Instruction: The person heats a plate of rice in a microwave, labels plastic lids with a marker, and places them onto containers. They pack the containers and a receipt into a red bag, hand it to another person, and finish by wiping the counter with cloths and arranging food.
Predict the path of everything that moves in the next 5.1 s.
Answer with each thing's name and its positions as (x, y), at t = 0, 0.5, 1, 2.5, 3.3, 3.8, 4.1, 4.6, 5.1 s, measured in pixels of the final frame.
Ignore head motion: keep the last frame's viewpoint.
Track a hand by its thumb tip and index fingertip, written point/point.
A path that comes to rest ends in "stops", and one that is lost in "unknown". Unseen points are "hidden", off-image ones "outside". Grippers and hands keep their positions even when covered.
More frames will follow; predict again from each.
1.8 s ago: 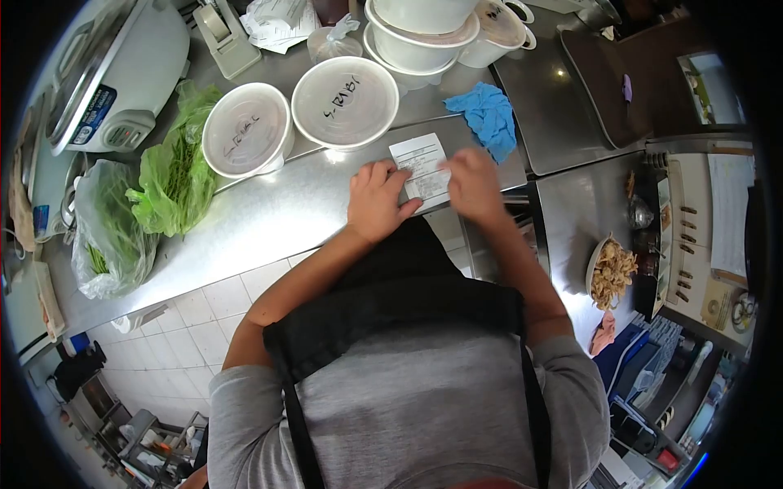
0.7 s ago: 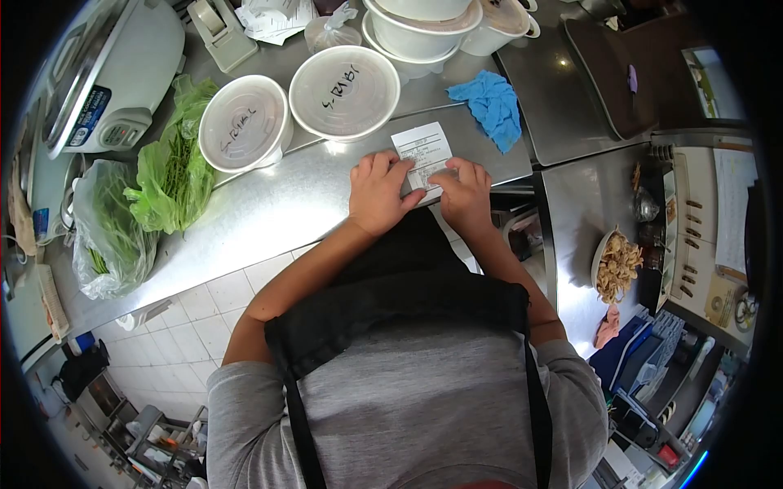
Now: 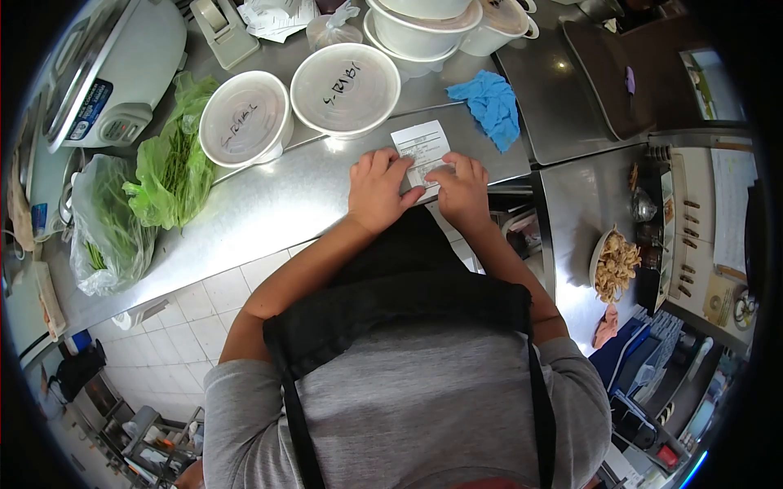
white paper receipt: (422, 155) (421, 154) (423, 156) (425, 161) (252, 208) (240, 181) (235, 170) (248, 168) (251, 167)
left hand: (418, 191)/(411, 162) (417, 192)/(411, 162) (418, 191)/(412, 161) (412, 174)/(398, 154) (249, 228)/(249, 208) (233, 199)/(234, 179) (227, 183)/(231, 165) (239, 176)/(249, 165) (244, 180)/(252, 165)
right hand: (445, 184)/(433, 178) (444, 181)/(430, 174) (445, 186)/(433, 178) (446, 186)/(433, 178) (227, 24)/(245, 25) (228, 44)/(242, 45) (244, 33)/(256, 33) (236, 122)/(244, 117) (237, 118)/(244, 83)

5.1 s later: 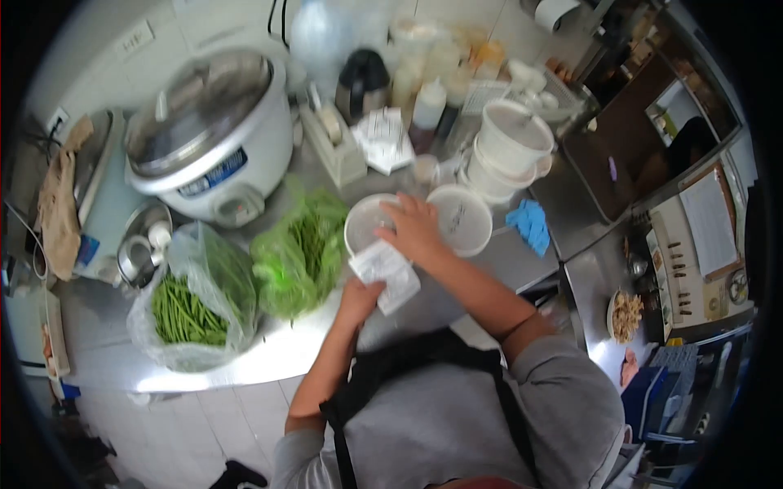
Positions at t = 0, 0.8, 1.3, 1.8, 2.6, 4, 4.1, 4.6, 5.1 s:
red bag: hidden hidden hidden hidden (563, 280) (318, 405) (291, 417) (265, 442) (351, 435)
left hand: (381, 283)/(384, 273) (175, 128)/(174, 112) unknown

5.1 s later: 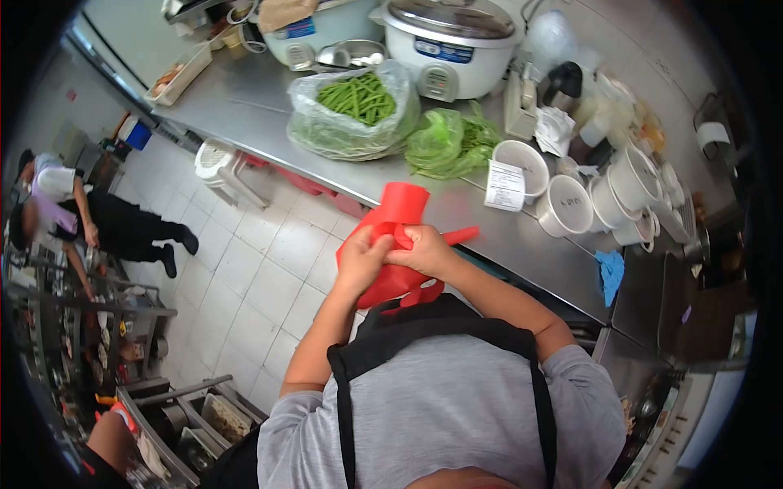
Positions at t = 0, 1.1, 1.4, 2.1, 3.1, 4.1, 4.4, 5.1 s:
red bag: (394, 251) (465, 218) (446, 234) (420, 227) (273, 113) (514, 291) (533, 285) (586, 286)
wide white lidded food tub: (566, 205) (566, 205) (566, 205) (566, 205) (566, 205) (559, 261) (543, 267) hidden
left hand: (382, 236)/(381, 236) (400, 245)/(400, 210) (393, 226)/(397, 165) (330, 265)/(326, 253) (186, 184)/(180, 169) (549, 232)/(536, 238) (588, 244)/(573, 235) (617, 386)/(623, 358)
right hand: (389, 249)/(400, 241) (415, 235)/(418, 209) (421, 224)/(420, 205) (445, 210)/(438, 188) (446, 92)/(454, 35) (584, 285)/(583, 261) (567, 290)/(567, 261) (580, 309)/(580, 289)

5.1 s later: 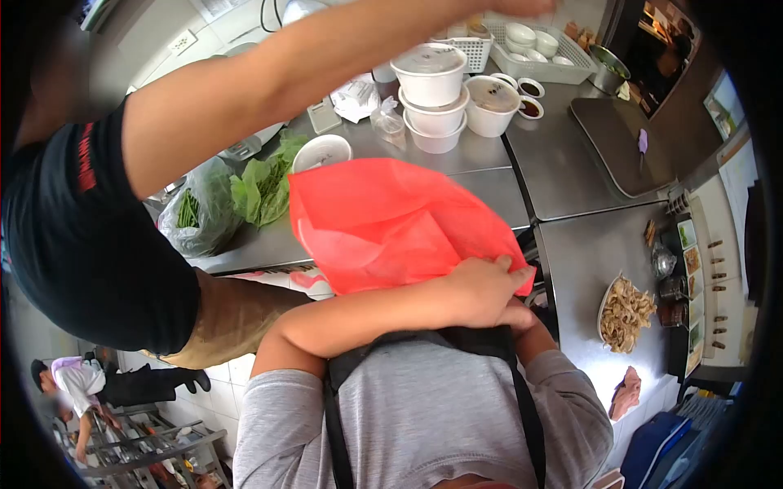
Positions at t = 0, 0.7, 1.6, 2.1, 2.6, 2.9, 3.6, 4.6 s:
red bag: (404, 226) (440, 204) (425, 206) (386, 183) (370, 177) (333, 187) (326, 186) (255, 220)
white lidded food tub: (429, 71) (429, 71) (429, 67) (434, 191) (379, 205) (347, 205) (329, 200) hidden
white lidded food tub: (433, 111) (433, 111) (433, 111) (433, 111) (433, 111) (433, 111) (438, 74) (320, 192)
left hand: (522, 310)/(521, 267) (415, 247)/(416, 221) (437, 277)/(453, 246) (390, 280)/(401, 276) (295, 193)/(306, 185) (241, 184)/(240, 166) (260, 227)/(259, 217) (179, 255)/(176, 242)
right hand: (433, 247)/(430, 225) (425, 185)/(424, 172) (463, 66)/(457, 70) (477, 168)/(461, 163) (406, 206)/(397, 200) (373, 211)/(373, 202) (475, 86)/(468, 77) (360, 177)/(368, 152)

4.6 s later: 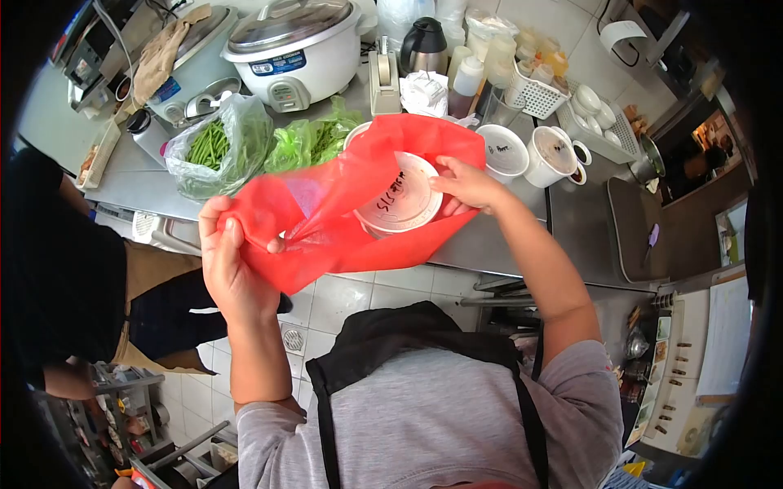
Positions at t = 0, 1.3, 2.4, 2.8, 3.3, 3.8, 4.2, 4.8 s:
red bag: (349, 210) (404, 198) (422, 169) (437, 154) (464, 162) (502, 170) (456, 156) (434, 165)
white lidded food tub: (398, 192) (419, 211) stops
white lidded food tub: (500, 153) (509, 169) (476, 122) (474, 141) (466, 154) stops
tall white lidded cup: (549, 155) (549, 155) (549, 155) (549, 155) (549, 155) (555, 154) (620, 140) (482, 113)
left hand: (227, 221)/(223, 200) (430, 138)/(443, 124) (506, 44)/(496, 44) (492, 42)/(486, 41) (495, 51)/(492, 44) (497, 120)/(483, 68) (400, 119)/(393, 101) (322, 334)/(361, 288)
right hand: (434, 189)/(442, 164) (509, 190)/(509, 183) (459, 145)/(463, 133) (456, 168)/(454, 159) (554, 157)/(548, 150) (551, 180)/(558, 173) (659, 176)/(668, 173) (481, 143)/(480, 129)

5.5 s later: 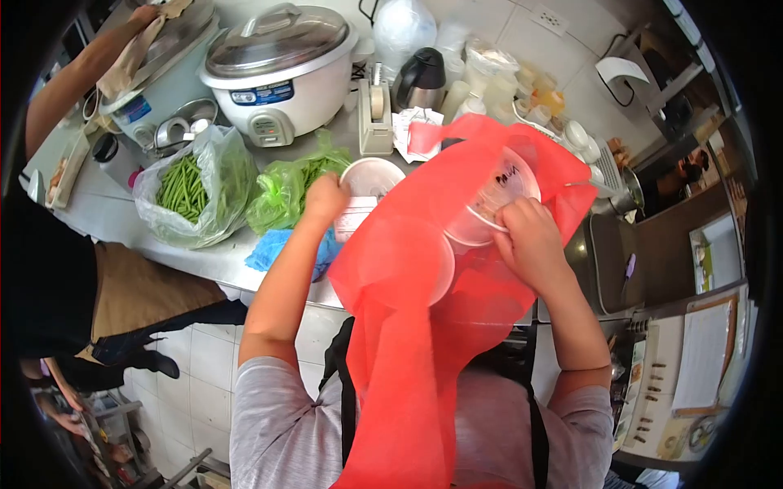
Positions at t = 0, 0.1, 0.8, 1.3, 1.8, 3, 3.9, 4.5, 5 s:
white paper receipt: (354, 218) (346, 205) (470, 346) (392, 306) (450, 222) (450, 222) (450, 222) (450, 222) hidden
red bag: (434, 269) (434, 269) (491, 193) (501, 260) (440, 252) (501, 232) (531, 256) (527, 262) (516, 266)
white lidded food tub: (372, 181) (366, 167) (542, 275) (442, 264) (496, 244) stops
tall white lidded cup: (499, 189) (498, 187) (557, 242) stops
small knotted clear plastic pouch: hidden hidden hidden hidden hidden (446, 124) (576, 298) (556, 309) (531, 322)
left hand: (345, 183)/(336, 185) (332, 163)/(322, 167) (510, 224)/(501, 232) (410, 244)/(391, 234) (370, 214)/(366, 192) (447, 122)/(443, 115) (546, 306)/(547, 289) (506, 307)/(500, 296) (507, 269)/(514, 206)
right hand: (501, 236)/(504, 222) (501, 237)/(505, 223) (505, 372)/(488, 343) (519, 364)/(514, 352) (557, 195)/(551, 170) (573, 316)/(589, 264) (575, 351)/(580, 351) (577, 348)/(581, 344) (599, 293)/(622, 248)

